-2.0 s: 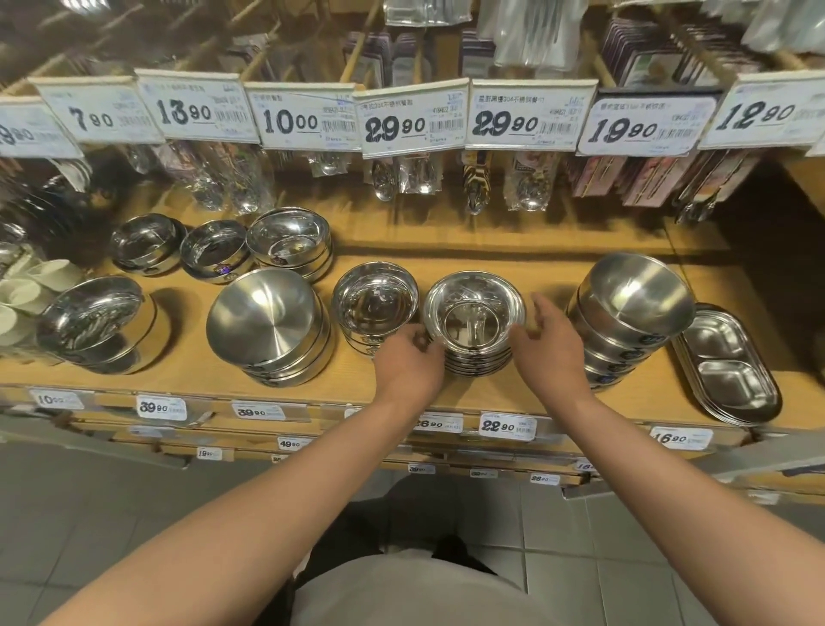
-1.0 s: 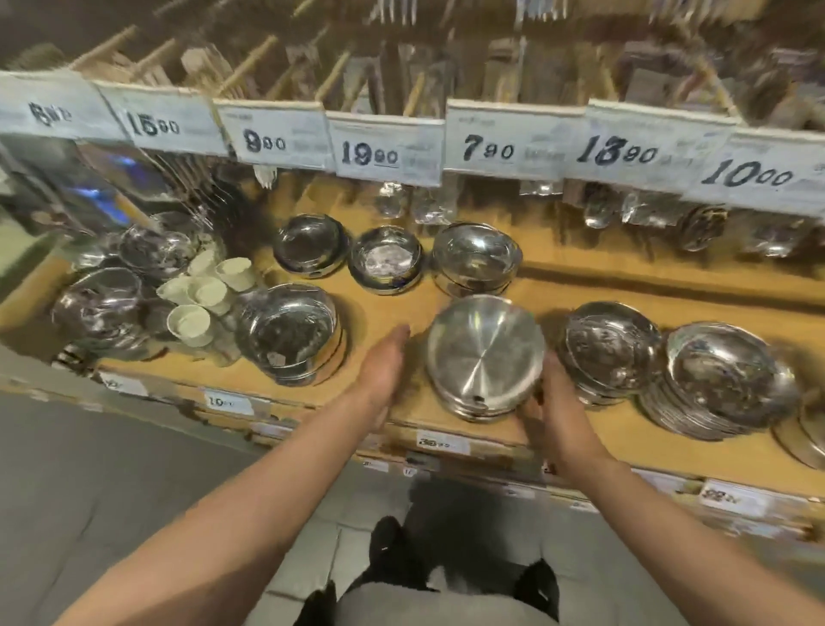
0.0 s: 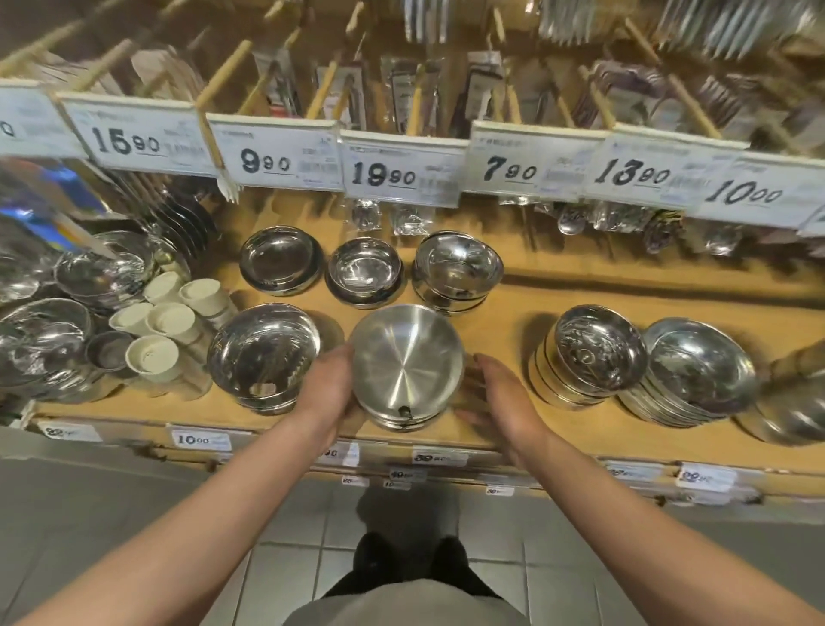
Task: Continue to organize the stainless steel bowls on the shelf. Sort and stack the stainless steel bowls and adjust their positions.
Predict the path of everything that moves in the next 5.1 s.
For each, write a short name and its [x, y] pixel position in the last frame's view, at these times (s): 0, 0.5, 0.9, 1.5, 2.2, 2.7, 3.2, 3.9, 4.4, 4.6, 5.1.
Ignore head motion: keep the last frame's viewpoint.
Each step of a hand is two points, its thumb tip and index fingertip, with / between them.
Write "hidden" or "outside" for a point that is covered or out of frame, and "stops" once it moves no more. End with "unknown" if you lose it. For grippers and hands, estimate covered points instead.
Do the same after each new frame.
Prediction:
stack of large brushed steel bowls: [406, 365] [385, 376] stops
stack of small straight-sided steel bowls: [589, 356] [589, 356] [593, 353] [550, 376] stops
flared-rim steel bowl: [458, 265] [458, 265] [458, 265] [458, 265] [458, 265] [458, 265] [467, 265] [541, 268] [574, 285] [576, 288] [579, 312]
large straight-sided steel bowl: [455, 296] [455, 296] [455, 296] [455, 296] [455, 296] [455, 296] [455, 296] [451, 272] [448, 252] [445, 255] [411, 324]
left hand: [362, 350]/[377, 361] [517, 328]/[531, 334] [545, 326]/[565, 341] [509, 358]/[525, 371] [521, 302]/[525, 324] [426, 270]/[428, 282] [431, 274]/[418, 274] [425, 285]/[412, 280] [418, 257]/[406, 257] [408, 266]/[412, 271] [372, 356]/[372, 354]
right hand: [476, 357]/[452, 359] [638, 407]/[609, 413] [637, 379]/[603, 371] [590, 398]/[561, 393] [617, 332]/[600, 337] [509, 274]/[510, 287] [501, 278]/[510, 279] [572, 284]/[579, 288] [614, 298]/[633, 294] [620, 303]/[638, 299] [630, 338]/[638, 335]

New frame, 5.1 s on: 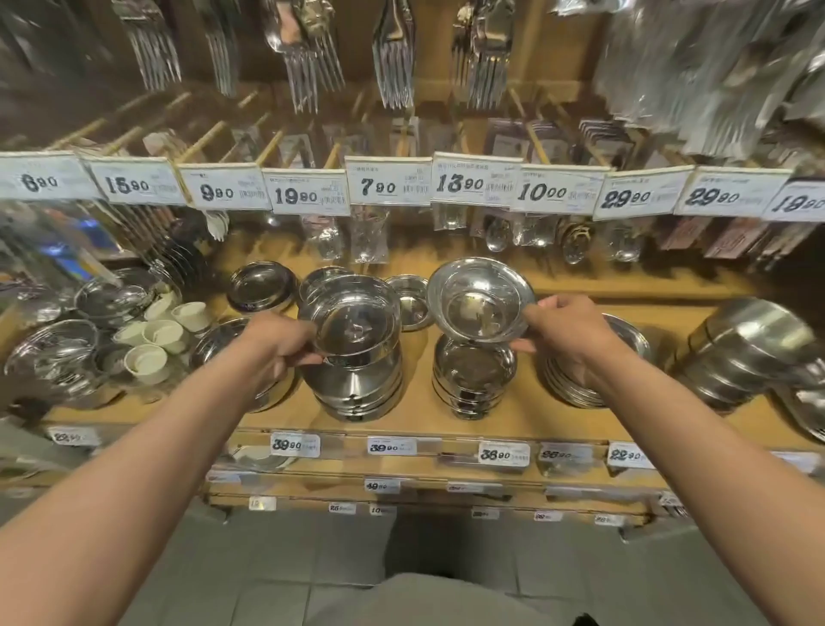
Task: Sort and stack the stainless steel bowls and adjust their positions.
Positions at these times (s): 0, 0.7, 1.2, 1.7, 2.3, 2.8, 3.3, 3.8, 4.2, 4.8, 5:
flared-rim steel bowl: [481, 301] [549, 361] [627, 344] [613, 334] [606, 343] stops
large straight-sided steel bowl: [352, 321] [348, 351] stops
left hand: [317, 345]/[318, 344] [315, 372]/[304, 374] [550, 333]/[551, 338] [576, 348]/[567, 346] [575, 350]/[567, 343] [573, 356]/[561, 343] [567, 357]/[558, 340] [574, 343]/[551, 322] [427, 351]/[431, 341] [263, 377]/[267, 373] [284, 367]/[291, 369]
right hand: [520, 317]/[525, 314] [595, 388]/[613, 393] [686, 357]/[697, 359] [653, 337]/[660, 348] [657, 355]/[661, 363] [665, 354]/[674, 362] [667, 360]/[660, 366] [667, 345]/[658, 342] [570, 345]/[551, 355] [403, 365]/[395, 362] [402, 374]/[404, 365]

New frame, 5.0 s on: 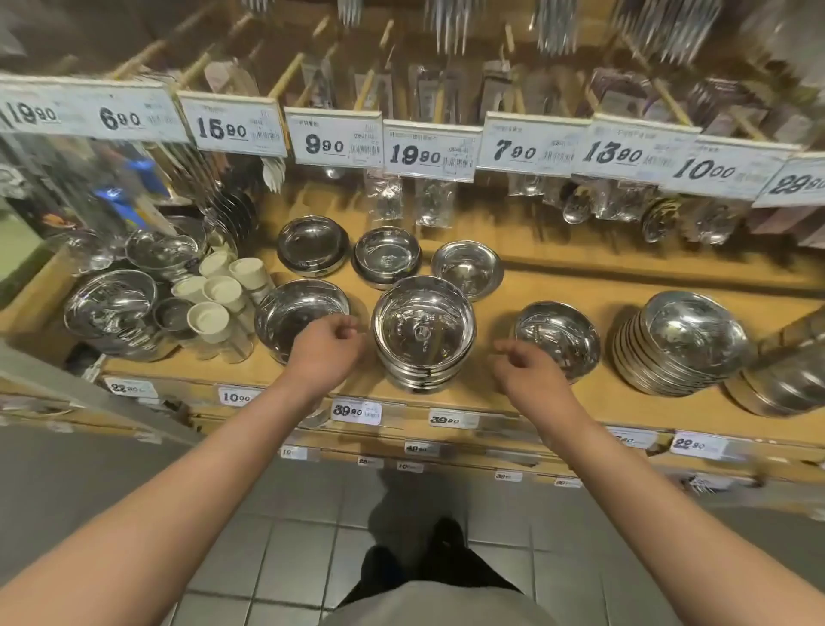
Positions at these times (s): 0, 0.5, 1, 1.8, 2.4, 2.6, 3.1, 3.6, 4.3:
large straight-sided steel bowl: [423, 325] [423, 323] [376, 288] [291, 295] [297, 304] stops
left hand: [363, 338]/[369, 341] [386, 326]/[378, 327] [330, 277]/[326, 282] [250, 294]/[232, 289] [251, 305]/[252, 307] [255, 307]/[261, 308] [250, 302]/[235, 300] [255, 300]/[260, 305] [239, 269]/[244, 276]
right hand: [485, 353]/[484, 343] [458, 329]/[460, 321] [417, 278]/[416, 289] [334, 292]/[343, 288] [342, 305]/[339, 294] [346, 307]/[344, 296] [343, 312]/[341, 308] [339, 311]/[330, 309] [371, 297]/[374, 307]

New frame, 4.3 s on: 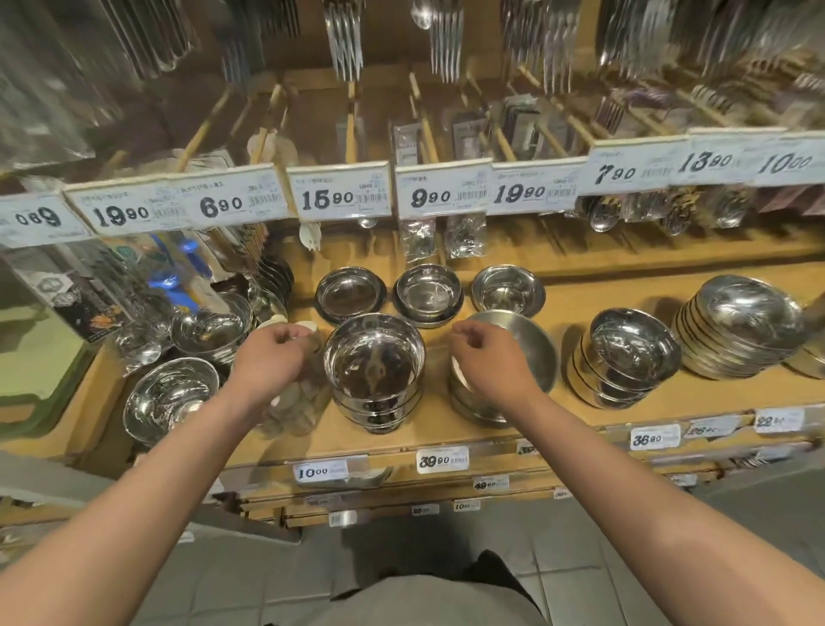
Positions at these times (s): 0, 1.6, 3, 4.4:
small straight-sided steel bowl: [349, 293] [358, 294] [353, 281] [455, 292]
small straight-sided steel bowl: [428, 293] [428, 293] [428, 293] [564, 266]
left hand: [313, 335]/[319, 341] [339, 296]/[336, 300] [319, 272]/[318, 266] [416, 303]/[415, 301]
right hand: [457, 337]/[455, 346] [473, 297]/[465, 298] [464, 281]/[466, 283] [595, 285]/[601, 281]

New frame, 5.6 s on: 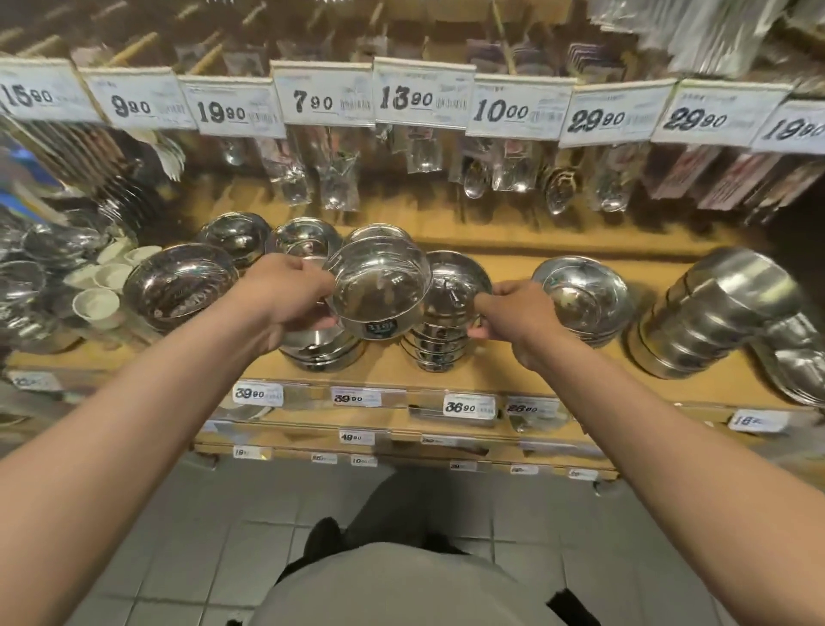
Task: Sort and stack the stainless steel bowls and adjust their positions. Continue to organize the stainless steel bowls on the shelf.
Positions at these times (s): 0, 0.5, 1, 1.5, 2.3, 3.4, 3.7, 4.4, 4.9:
small straight-sided steel bowl: [378, 287] [389, 288] [406, 280] [449, 269] [443, 279] [435, 278] stops
small straight-sided steel bowl: [450, 292] [448, 292] [454, 299] [442, 320] [442, 320] [442, 320] hidden hidden hidden
left hand: [332, 293]/[327, 288] [345, 293]/[346, 290] [362, 278]/[364, 276] [409, 266]/[404, 265] [403, 281]/[406, 279] [307, 245]/[314, 243] [244, 260]/[256, 253] [157, 206]/[162, 208] [208, 231]/[205, 239]
right hand: [476, 308]/[472, 307] [469, 305]/[468, 309] [471, 303]/[473, 304] [484, 251]/[477, 258] [489, 278]/[477, 290] [478, 236]/[477, 261] [394, 226]/[400, 244] [306, 214]/[302, 229] [318, 234]/[329, 244]

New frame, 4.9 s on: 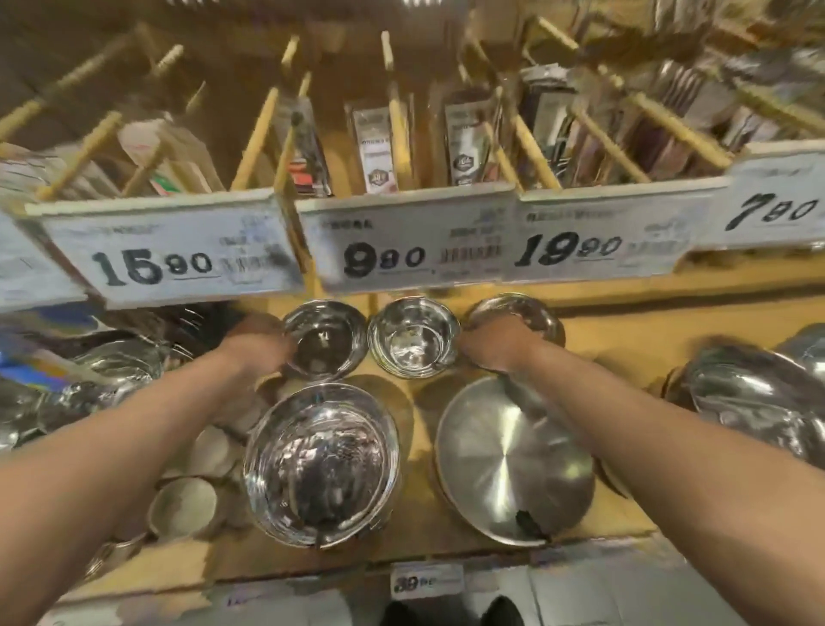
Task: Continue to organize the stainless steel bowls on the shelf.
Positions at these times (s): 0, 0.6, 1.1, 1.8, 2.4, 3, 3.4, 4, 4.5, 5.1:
flared-rim steel bowl: [322, 339] [322, 337] [310, 334] [267, 343] [355, 394] outside outside outside outside outside
flared-rim steel bowl: [414, 337] [414, 336] [409, 338] [431, 329] [652, 414] outside outside outside outside outside
left hand: [297, 342]/[291, 351] [281, 359]/[280, 360] [268, 343]/[279, 345] [200, 345]/[202, 357] [252, 430]/[270, 455] outside outside outside outside outside
right hand: [459, 330]/[462, 336] [447, 335]/[452, 347] [440, 328]/[442, 342] [453, 322]/[459, 328] [771, 463]/[767, 477] unknown

